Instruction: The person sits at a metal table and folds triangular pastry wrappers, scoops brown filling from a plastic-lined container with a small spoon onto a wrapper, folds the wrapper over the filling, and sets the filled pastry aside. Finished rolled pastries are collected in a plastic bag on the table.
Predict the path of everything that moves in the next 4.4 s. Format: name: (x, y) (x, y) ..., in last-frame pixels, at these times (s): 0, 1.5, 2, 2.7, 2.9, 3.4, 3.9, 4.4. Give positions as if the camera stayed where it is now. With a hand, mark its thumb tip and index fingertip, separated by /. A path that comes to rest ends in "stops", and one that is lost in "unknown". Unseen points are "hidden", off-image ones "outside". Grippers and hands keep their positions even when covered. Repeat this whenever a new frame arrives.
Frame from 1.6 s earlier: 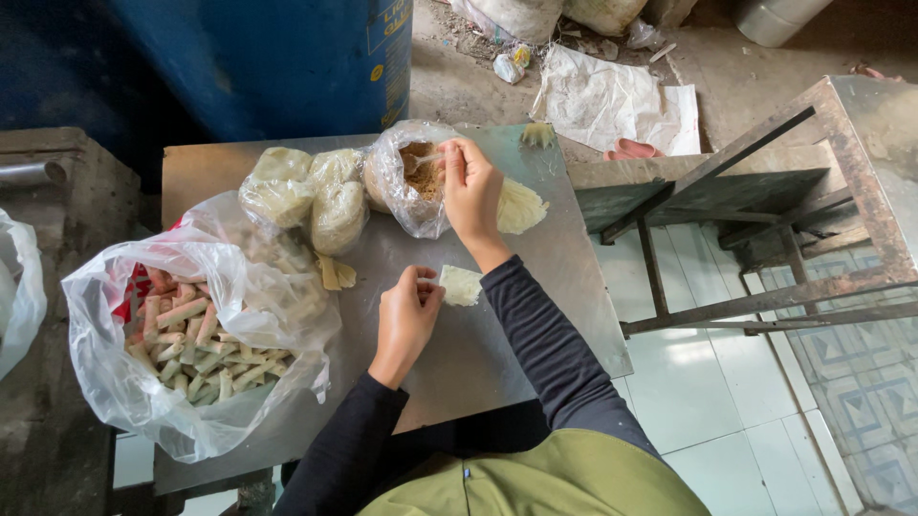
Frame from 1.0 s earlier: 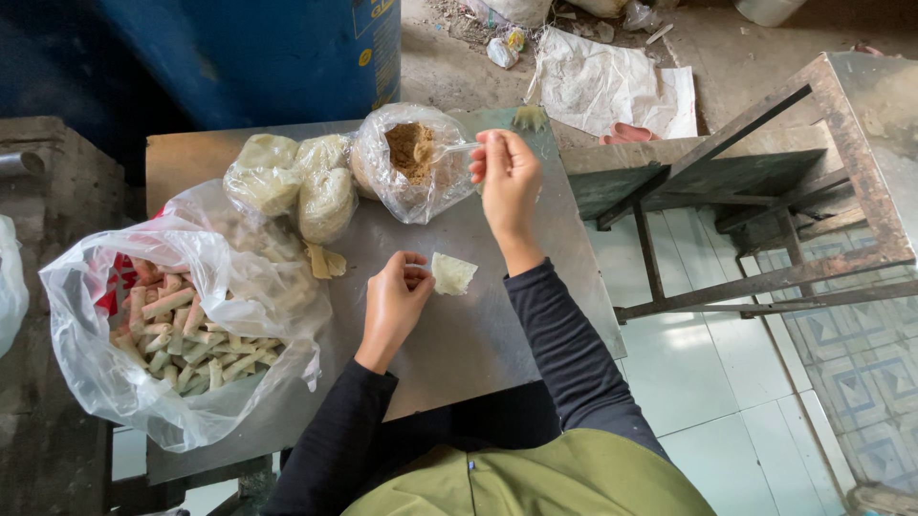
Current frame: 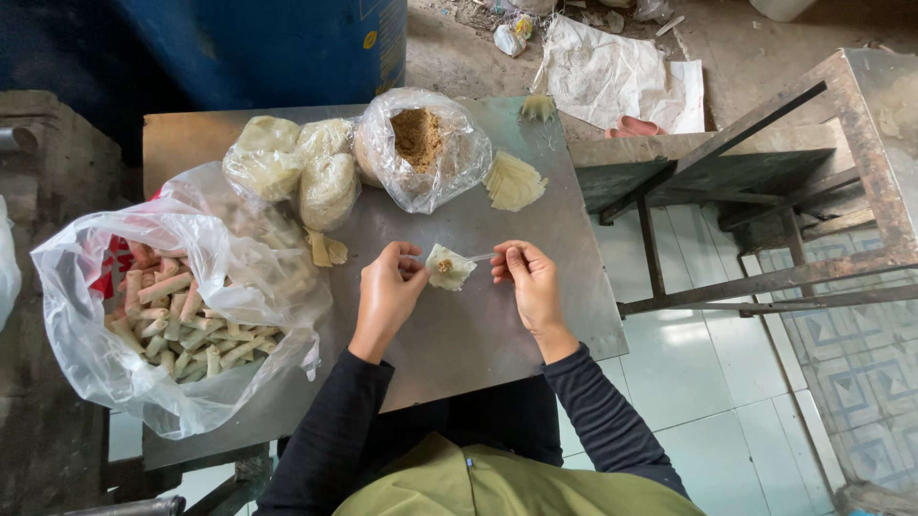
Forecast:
small clear plastic spoon: (470, 259) (417, 155) stops
pale triangular pastry wrapper: (449, 268) (451, 268) (449, 265) (443, 259) (444, 258) (442, 255) stops
left hand: (425, 269)/(415, 253) (439, 275)/(429, 265) (445, 274)/(436, 273) (439, 276)/(440, 274) (443, 274)/(437, 271) (435, 272)/(432, 271) (436, 266)/(436, 260) (435, 252)/(429, 252)
right hand: (510, 249)/(497, 250) (473, 216)/(475, 194) (469, 268)/(473, 263) (455, 289)/(449, 270) (460, 271)/(448, 262) (457, 270)/(460, 260) (453, 263)/(457, 253) (450, 251)/(452, 246)

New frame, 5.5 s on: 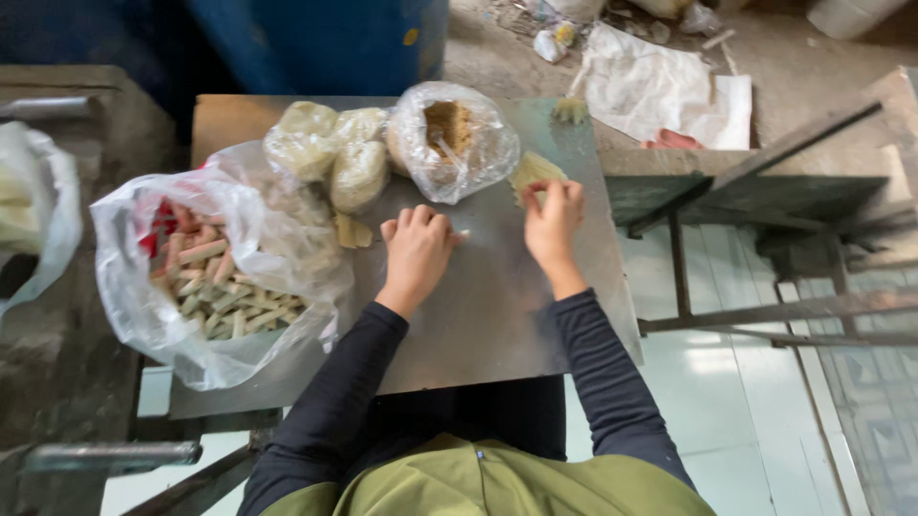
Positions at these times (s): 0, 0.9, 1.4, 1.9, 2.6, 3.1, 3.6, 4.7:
pale triangular pastry wrapper: hidden hidden hidden hidden (522, 219) (455, 259) (451, 259) (444, 276)
pale triangular pastry wrapper: hidden hidden hidden (592, 169) (605, 174) (500, 253) (493, 262) (493, 262)
left hand: (464, 236)/(450, 231) (454, 235)/(458, 226) (521, 188)/(518, 172) (515, 198)/(523, 188) (504, 207)/(504, 206) (429, 265)/(416, 245) (441, 249)/(432, 237) (419, 283)/(410, 274)
right hand: (527, 189)/(536, 186) (528, 203)/(529, 198) (529, 197)/(532, 188) (597, 158)/(599, 160) (601, 167)/(602, 169) (487, 272)/(497, 256) (466, 265)/(472, 254) (445, 134)/(438, 121)

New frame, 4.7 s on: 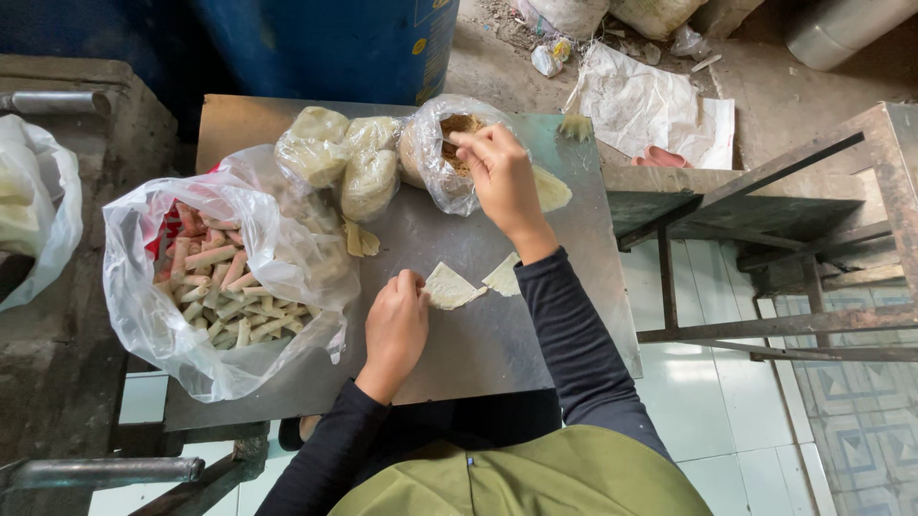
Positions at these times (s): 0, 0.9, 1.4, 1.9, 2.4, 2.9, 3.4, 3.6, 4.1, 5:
small clear plastic spoon: (453, 145) (481, 144) (491, 201) (464, 282) (466, 288) (458, 302) (470, 297) (482, 293) (474, 157) (474, 157)
right hand: (461, 149)/(454, 135) (519, 141)/(505, 141) (548, 204)/(535, 203) (507, 276)/(494, 275) (499, 286)/(489, 283) (489, 312)/(480, 308) (510, 314)/(499, 308) (518, 301)/(511, 293) (498, 199)/(516, 174) (511, 279)/(514, 274)

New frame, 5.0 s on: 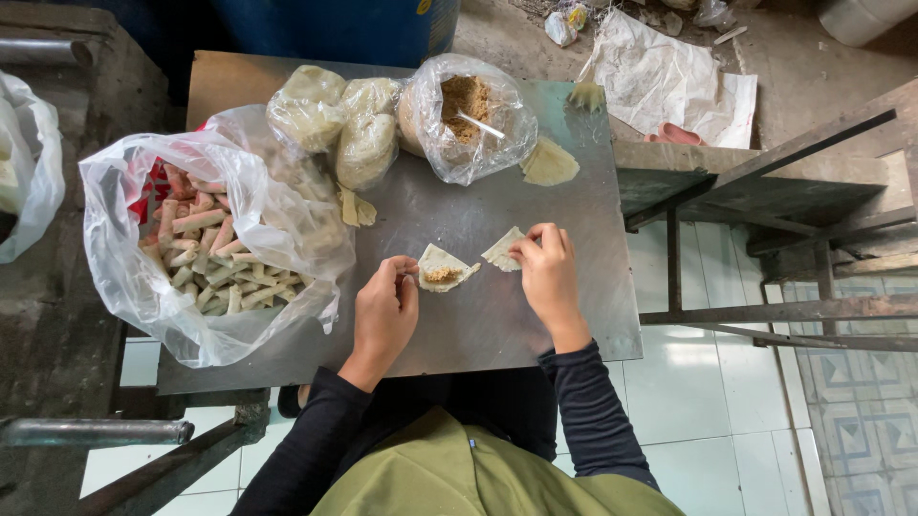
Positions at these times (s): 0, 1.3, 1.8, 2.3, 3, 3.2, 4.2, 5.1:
pale triangular pastry wrapper: (443, 269) (441, 268) (435, 264) (435, 258) (434, 256) (434, 255) (431, 240) (170, 178)
pale triangular pastry wrapper: (505, 251) (519, 252) (519, 252) (519, 252) (519, 252) (519, 252) (519, 252) (460, 241)
left hand: (409, 276)/(409, 263) (431, 280)/(425, 268) (429, 295)/(430, 276) (435, 268)/(427, 268) (433, 268)/(420, 267) (428, 264)/(427, 263) (416, 223)/(404, 221) (168, 188)/(147, 209)
right hand: (513, 253)/(515, 249) (456, 278)/(461, 266) (450, 286)/(437, 270) (444, 267)/(445, 261) (441, 260)/(451, 254) (443, 263)/(450, 256) (437, 227)/(444, 225) (436, 264)/(441, 261)

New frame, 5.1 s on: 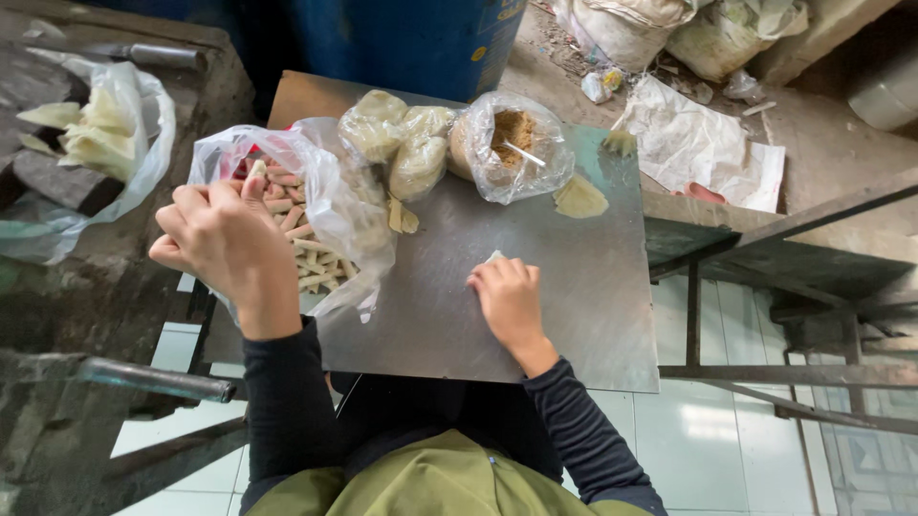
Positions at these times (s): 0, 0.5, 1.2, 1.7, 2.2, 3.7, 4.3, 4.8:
small clear plastic spoon: (522, 152) (515, 149) (510, 141) (544, 171) (516, 281) (508, 163) stops
pale triangular pastry wrapper: (495, 259) (499, 277) (501, 280) (496, 283) (495, 283) (498, 282) (493, 283) (491, 279)
left hand: (255, 179)/(233, 195) (476, 275)/(454, 264) (479, 283)/(472, 272) (471, 285)/(466, 273) (470, 283)/(465, 271) (482, 289)/(481, 288) (482, 307)/(484, 294) (477, 292)/(481, 290)
right hand: (469, 279)/(474, 277) (514, 157)/(522, 144) (531, 135)/(523, 137) (603, 181)/(589, 177) (557, 280)/(544, 279) (522, 238)/(534, 225) (507, 295)/(514, 288) (495, 306)/(492, 287)

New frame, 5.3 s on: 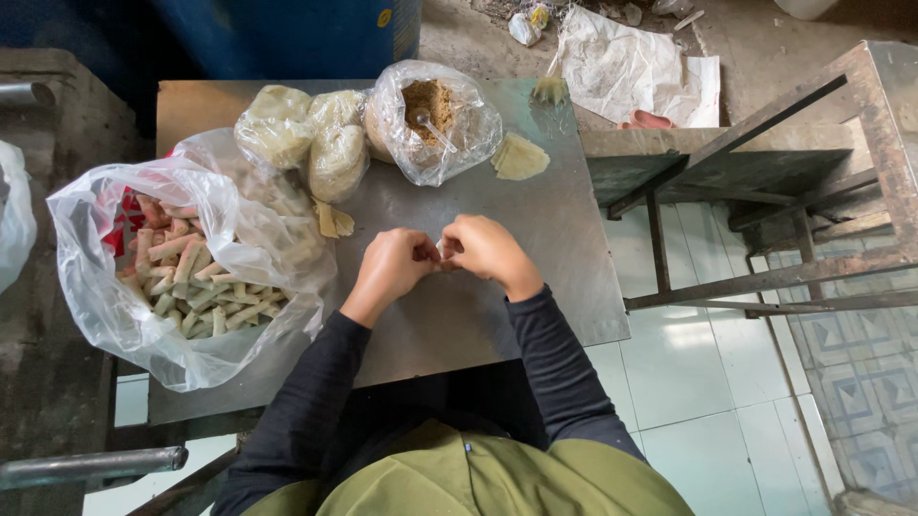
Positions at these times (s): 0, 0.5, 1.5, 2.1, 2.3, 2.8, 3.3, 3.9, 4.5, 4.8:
pale triangular pastry wrapper: (439, 254) (444, 253) (443, 253) (445, 224) (451, 199) (326, 224) hidden hidden hidden hidden
pale triangular pastry wrapper: hidden hidden hidden hidden hidden hidden hidden hidden (556, 152) (593, 156)
left hand: (441, 267)/(429, 257) (437, 259)/(434, 261) (436, 267)/(437, 262) (434, 223)/(422, 212) (445, 203)/(434, 198) (332, 230)/(308, 221) (237, 195)/(204, 168) (492, 169)/(494, 159) (503, 152)/(500, 147) (497, 200)/(499, 183)
right hand: (447, 263)/(451, 252) (450, 266)/(455, 261) (452, 264)/(456, 257) (454, 221)/(463, 215) (466, 195)/(476, 187) (514, 174)/(516, 166) (511, 173)/(514, 167) (512, 177)/(512, 168) (568, 142)/(568, 147) (597, 153)/(597, 152)

